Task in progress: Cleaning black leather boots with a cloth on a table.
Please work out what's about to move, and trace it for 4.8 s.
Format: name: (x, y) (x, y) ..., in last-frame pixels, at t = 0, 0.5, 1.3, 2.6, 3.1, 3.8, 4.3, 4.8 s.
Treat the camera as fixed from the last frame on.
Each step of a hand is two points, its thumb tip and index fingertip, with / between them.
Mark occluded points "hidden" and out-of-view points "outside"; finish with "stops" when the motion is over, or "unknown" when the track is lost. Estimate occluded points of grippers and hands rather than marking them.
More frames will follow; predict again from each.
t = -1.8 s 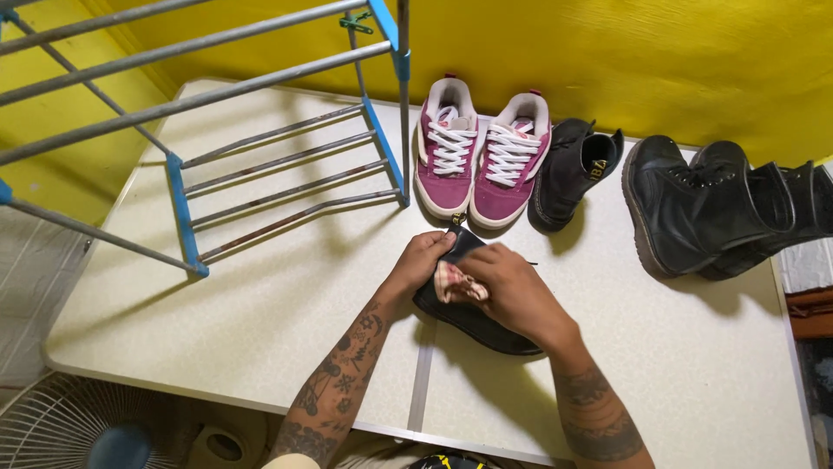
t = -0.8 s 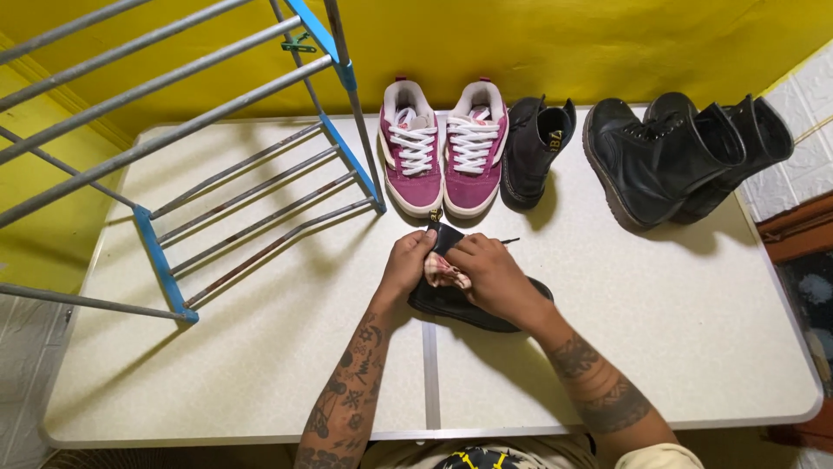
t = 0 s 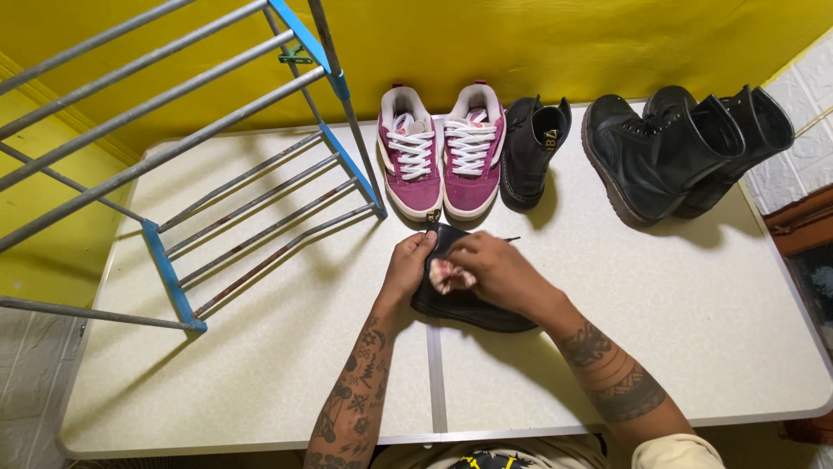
red and white checked cloth: (450, 276) (446, 286) (456, 260) (448, 267) (438, 278) (435, 280) (464, 246) (475, 235)
right hand: (461, 283)/(445, 262) (452, 290)/(443, 271) (458, 276)/(453, 250) (449, 288)/(445, 260) (433, 298)/(433, 269) (434, 298)/(429, 268) (457, 263)/(457, 234) (470, 247)/(470, 220)

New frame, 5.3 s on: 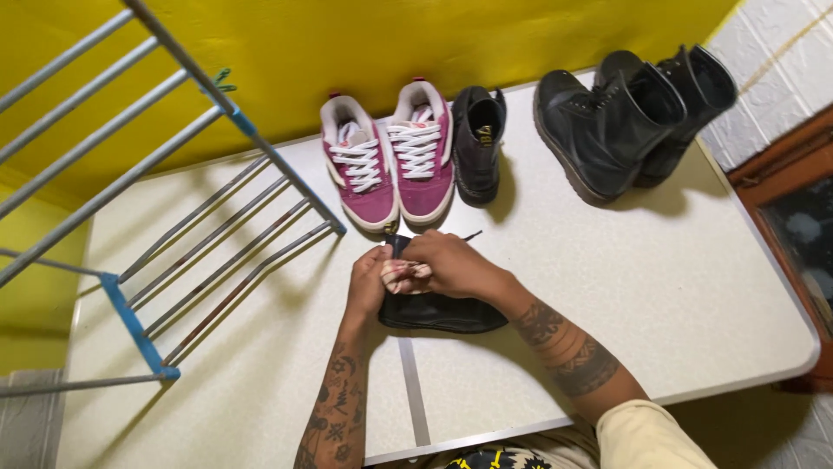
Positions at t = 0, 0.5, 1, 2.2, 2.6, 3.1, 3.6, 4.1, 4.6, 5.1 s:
red and white checked cloth: (405, 275) (398, 288) (415, 253) (401, 278) (398, 263) (429, 236) (413, 272) (420, 278) (419, 265) (412, 260)
left hand: (387, 247)/(401, 256) (390, 248)/(405, 257) (385, 250)/(404, 255) (379, 248)/(399, 260) (381, 249)/(402, 255) (385, 249)/(393, 250) (397, 240)/(407, 246) (395, 257)/(391, 225) (416, 226)/(421, 245) (409, 223)/(417, 245)
right hand: (405, 291)/(405, 266) (396, 306)/(390, 280) (412, 266)/(410, 241) (402, 294)/(392, 268) (394, 284)/(396, 256) (420, 253)/(431, 232) (410, 282)/(419, 262) (417, 290)/(420, 268) (412, 276)/(423, 256) (406, 271)/(411, 249)

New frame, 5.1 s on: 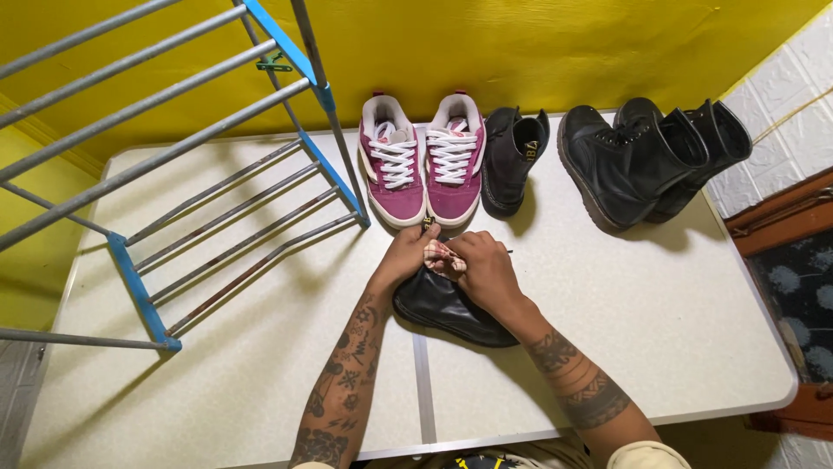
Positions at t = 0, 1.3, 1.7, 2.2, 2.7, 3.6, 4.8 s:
black leather lace-up ankle boot: (448, 300) (456, 288) (457, 288) (456, 290) (456, 288) (456, 287) (463, 280)
red and white checked cloth: (442, 258) (432, 257) (436, 281) (434, 281) (434, 259) (431, 267) (516, 253)
left hand: (437, 224)/(440, 246) (420, 230)/(427, 244) (420, 231)/(428, 243) (420, 234)/(426, 246) (419, 232)/(425, 246) (416, 231)/(420, 248) (419, 226)/(423, 241)
right hand: (436, 268)/(443, 247) (426, 268)/(438, 248) (431, 300)/(441, 276) (433, 300)/(435, 276) (437, 269)/(440, 247) (428, 281)/(438, 262) (504, 259)/(508, 242)

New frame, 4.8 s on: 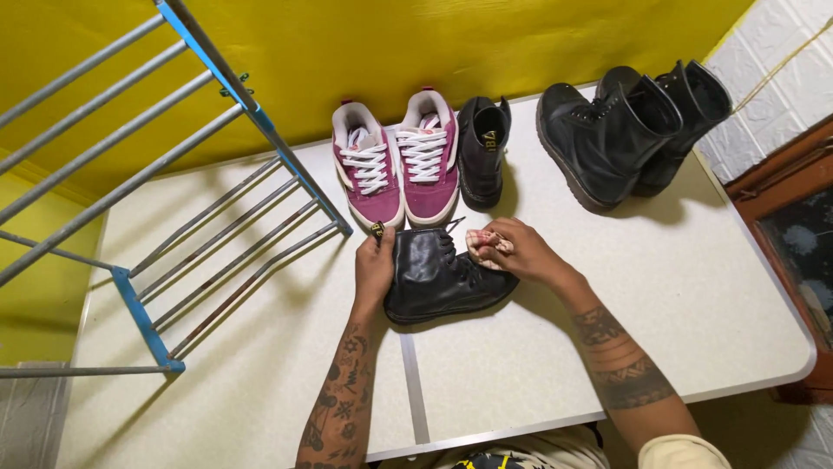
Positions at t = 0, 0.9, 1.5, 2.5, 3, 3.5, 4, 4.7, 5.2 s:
red and white checked cloth: (488, 246) (498, 242) (473, 265) (471, 266) (475, 254) (478, 250) (478, 254) (482, 254) (486, 250)
right hand: (476, 254)/(481, 236) (491, 231)/(504, 240) (462, 257)/(471, 265) (469, 289)/(466, 272) (466, 266)/(463, 254) (468, 261)/(467, 250) (472, 269)/(467, 256) (473, 267)/(472, 251) (482, 264)/(481, 245)

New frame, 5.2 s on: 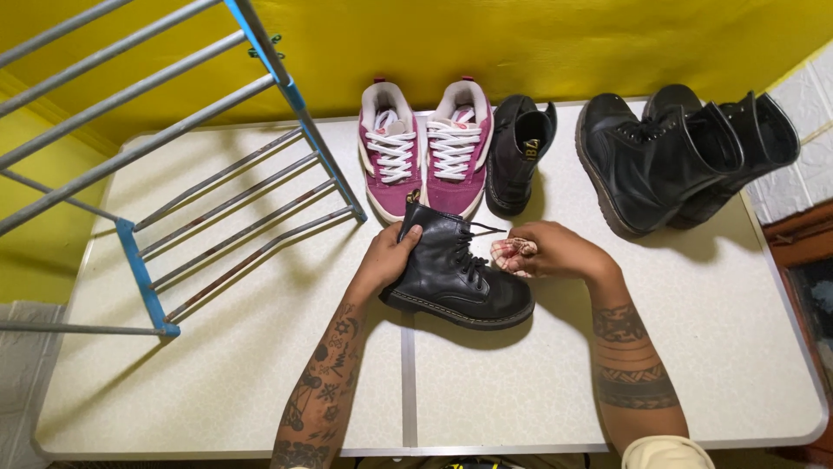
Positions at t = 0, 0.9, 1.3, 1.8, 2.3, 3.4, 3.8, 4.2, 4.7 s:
red and white checked cloth: (513, 254) (512, 266) (513, 260) (525, 254) (520, 259) (515, 264) (514, 272) (515, 261) (505, 275)
right hand: (506, 268)/(507, 248) (499, 267)/(504, 260) (500, 249)/(506, 257) (512, 241)/(517, 254) (505, 249)/(511, 262) (500, 255)/(509, 267) (500, 256)/(508, 265) (503, 256)/(509, 265) (494, 265)/(502, 272)

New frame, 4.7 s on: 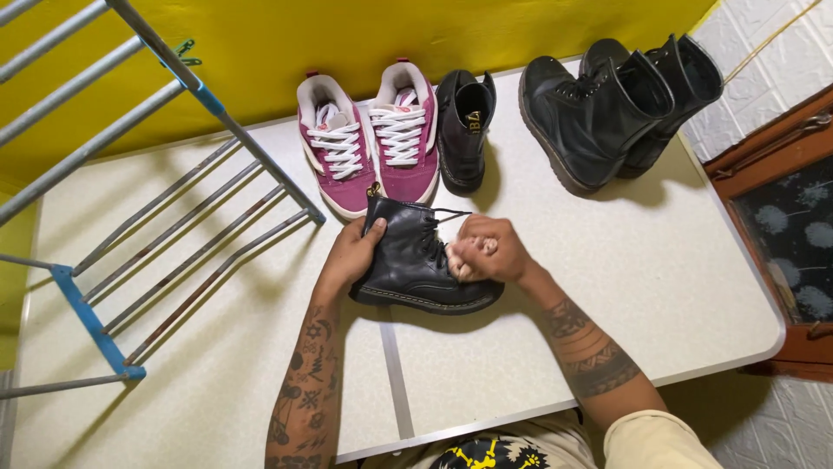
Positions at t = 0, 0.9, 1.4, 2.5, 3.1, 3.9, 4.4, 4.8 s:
red and white checked cloth: (467, 257) (477, 240) (476, 247) (472, 266) (489, 249) (467, 265) (469, 232) (394, 256)
right hand: (455, 248)/(464, 254) (464, 235)/(478, 242) (464, 242)/(472, 249) (460, 255)/(470, 262) (476, 240)/(484, 255) (453, 257)/(461, 264) (457, 216)/(461, 233) (394, 275)/(401, 242)

